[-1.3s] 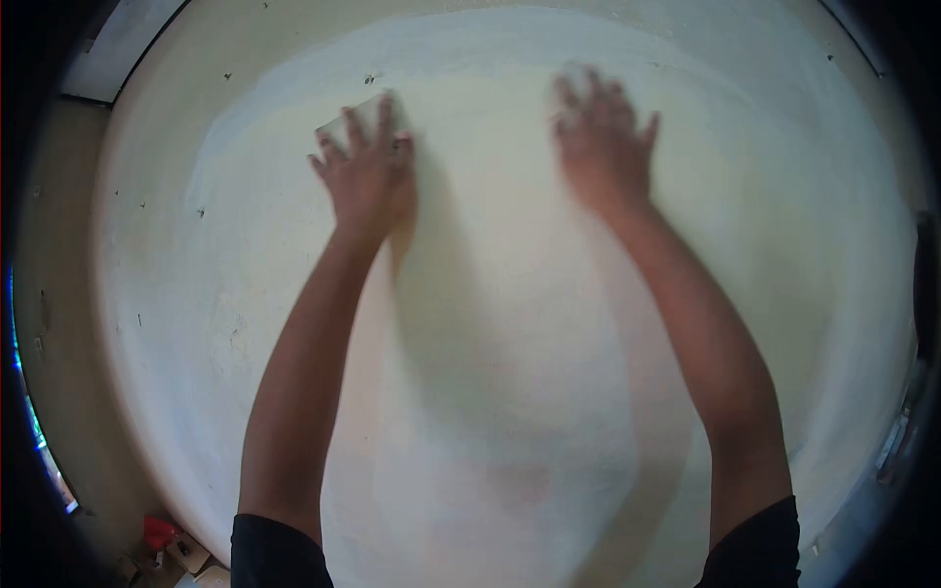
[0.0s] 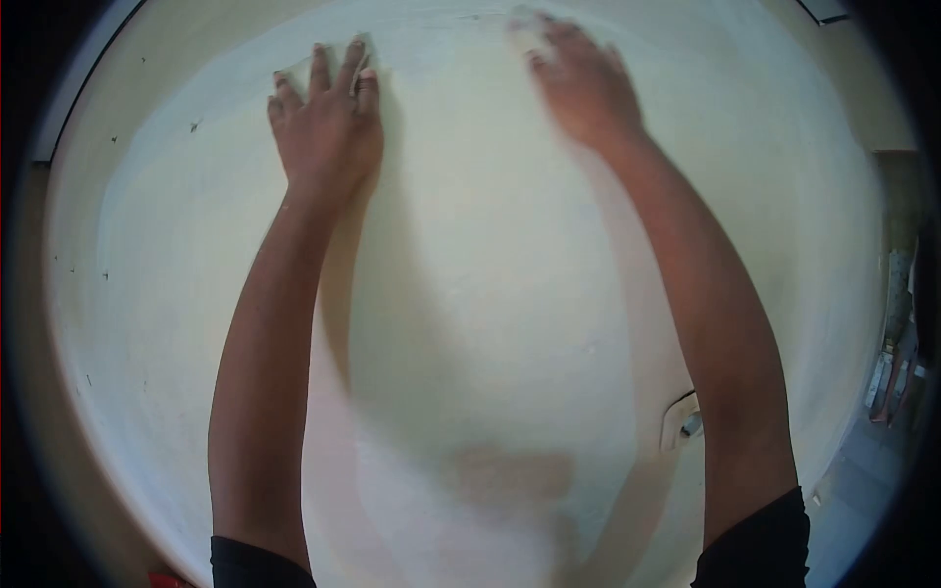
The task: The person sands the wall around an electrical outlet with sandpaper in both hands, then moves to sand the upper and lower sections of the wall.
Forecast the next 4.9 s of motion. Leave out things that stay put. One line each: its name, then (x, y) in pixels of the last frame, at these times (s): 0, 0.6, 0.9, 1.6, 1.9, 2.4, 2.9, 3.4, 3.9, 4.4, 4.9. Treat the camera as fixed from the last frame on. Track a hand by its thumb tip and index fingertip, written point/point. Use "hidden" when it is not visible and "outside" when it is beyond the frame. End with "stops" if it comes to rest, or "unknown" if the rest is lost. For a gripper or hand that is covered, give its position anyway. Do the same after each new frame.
rectangular folded sandpaper: (326, 76) (511, 66) (532, 64) (582, 72) (638, 71) (662, 104) (678, 173) (688, 277) (621, 355) (591, 406) (582, 413)
rounded worn sandpaper piece: (537, 38) (633, 71) (716, 96) (759, 108) (734, 111) (773, 126) (780, 174) (763, 257) (778, 272) (745, 328) (746, 306)
left hand: (373, 78)/(359, 42) (551, 88)/(533, 44) (567, 77)/(541, 34) (613, 96)/(590, 53) (664, 98)/(644, 54) (678, 139)/(671, 94) (689, 211)/(690, 159) (697, 309)/(703, 260) (645, 382)/(633, 338) (621, 424)/(601, 387) (619, 431)/(596, 390)
right hand: (535, 59)/(549, 21) (647, 92)/(647, 55) (711, 110)/(713, 79) (759, 118)/(760, 95) (737, 136)/(741, 103) (762, 139)/(771, 115) (768, 197)/(774, 164) (758, 294)/(761, 255) (773, 310)/(777, 272) (738, 363)/(736, 328) (740, 344)/(737, 307)

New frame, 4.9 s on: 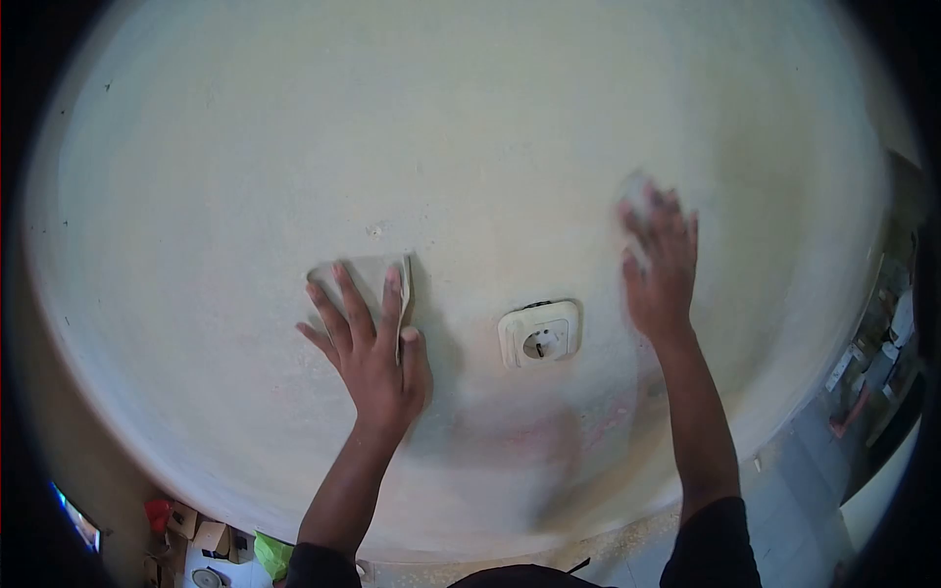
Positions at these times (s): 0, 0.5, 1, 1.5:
rectangular folded sandpaper: (365, 294) (385, 339) (465, 395) (465, 414)
rounded worn sandpaper piece: (640, 206) (671, 310) (601, 378) (567, 405)
left hand: (408, 322)/(390, 271) (442, 366)/(396, 323) (505, 405)/(473, 376) (497, 416)/(474, 389)
right hand: (629, 254)/(624, 204) (638, 337)/(656, 298) (577, 409)/(578, 379) (557, 430)/(555, 401)

